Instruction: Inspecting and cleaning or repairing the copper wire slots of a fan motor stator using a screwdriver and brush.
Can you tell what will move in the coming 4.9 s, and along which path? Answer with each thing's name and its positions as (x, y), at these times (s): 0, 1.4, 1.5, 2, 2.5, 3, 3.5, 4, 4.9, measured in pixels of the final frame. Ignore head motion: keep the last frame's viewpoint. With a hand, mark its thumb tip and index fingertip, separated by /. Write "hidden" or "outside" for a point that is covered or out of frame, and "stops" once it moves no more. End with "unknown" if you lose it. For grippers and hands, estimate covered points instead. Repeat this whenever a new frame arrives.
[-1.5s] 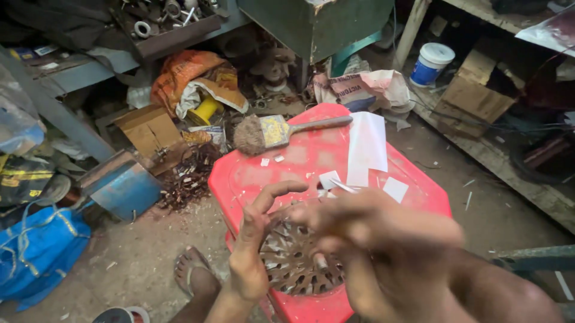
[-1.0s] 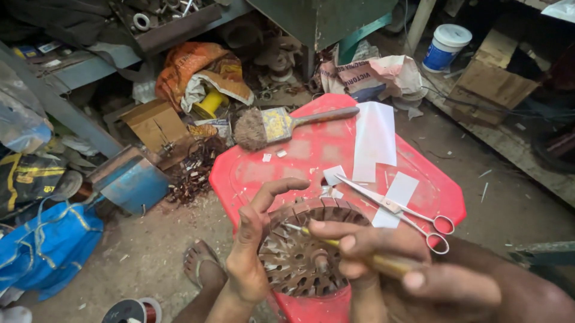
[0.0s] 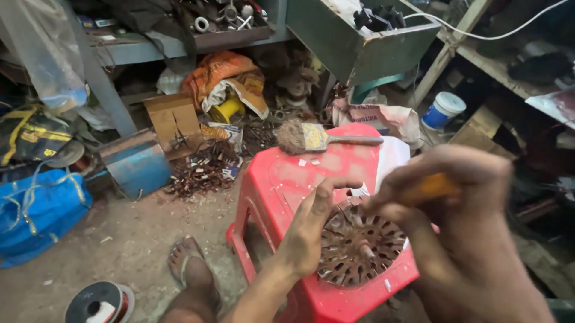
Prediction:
round slotted metal fan stator: (355, 244) (363, 245) (363, 244) (368, 237) (366, 240) (370, 231) (370, 232) (364, 240) (362, 246)
yellow-handled screwdriver: (418, 191) (415, 263) (411, 264) (399, 268) (381, 255) (362, 242) (417, 270) (399, 235) (387, 241)
left hand: (318, 186)/(360, 187) (342, 193)/(379, 214) (341, 194)/(379, 211) (346, 196)/(374, 198) (344, 202)/(371, 203) (333, 200)/(364, 200) (349, 204)/(361, 184) (346, 194)/(378, 215) (348, 194)/(367, 219)
right hand: (391, 206)/(428, 168) (464, 295)/(432, 265) (461, 295)/(430, 268) (423, 286)/(433, 280) unknown

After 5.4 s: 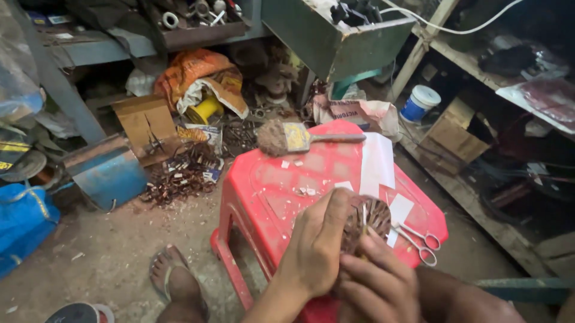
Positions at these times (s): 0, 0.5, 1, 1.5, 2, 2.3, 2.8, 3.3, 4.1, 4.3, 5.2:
round slotted metal fan stator: (359, 229) (355, 238) (357, 240) (350, 246) (349, 246) (349, 245) (345, 240) (359, 240) (355, 246) (355, 245) (369, 234)
yellow-handled screwdriver: (365, 231) (367, 233) (361, 237) (431, 279) (441, 225) (433, 234) (390, 266) (446, 252) (402, 291) (397, 289) (394, 272)
left hand: (335, 195)/(350, 214) (332, 196)/(359, 203) (323, 203)/(354, 204) (310, 208)/(349, 206) (306, 207)/(350, 204) (306, 209)/(348, 201) (303, 204)/(345, 198) (329, 198)/(354, 197) (325, 206)/(351, 202) (326, 206)/(351, 200) (330, 219)/(345, 185)
right hand: (371, 290)/(371, 283) (364, 278)/(376, 288) (350, 290)/(357, 294) (407, 269)/(420, 261) (386, 219)/(430, 193) (388, 230)/(449, 204) (399, 283)/(377, 247) (426, 249)/(436, 249) (382, 286)/(415, 285) (386, 270)/(419, 273) (398, 280)/(429, 280)

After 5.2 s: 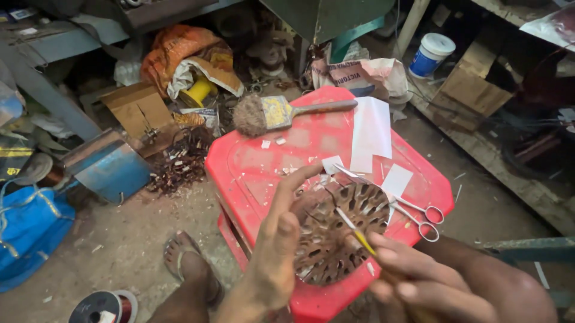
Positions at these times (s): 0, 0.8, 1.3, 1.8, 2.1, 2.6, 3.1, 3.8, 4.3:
round slotted metal fan stator: (340, 229) (313, 232) (311, 247) (322, 248) (323, 249) (324, 251) (332, 246) (336, 245) (331, 250)
yellow-handled screwdriver: (382, 265) (335, 226) (339, 249) (349, 252) (371, 262) (386, 286) (384, 271) (442, 236) (449, 238)
left hand: (280, 218)/(317, 167) (249, 198)/(298, 164) (256, 205)/(304, 176) (265, 209)/(308, 176) (263, 211)/(312, 176) (262, 205)/(323, 182) (266, 201)/(326, 179) (279, 190)/(338, 185) (279, 202)/(311, 166)
right hand: (387, 274)/(422, 274) (330, 268)/(343, 278) (329, 302)/(338, 302) (341, 301)/(345, 304) (386, 303)/(388, 291) (364, 267)/(402, 273) (382, 252)/(409, 262) (399, 219)/(401, 211) (415, 236)/(417, 222)

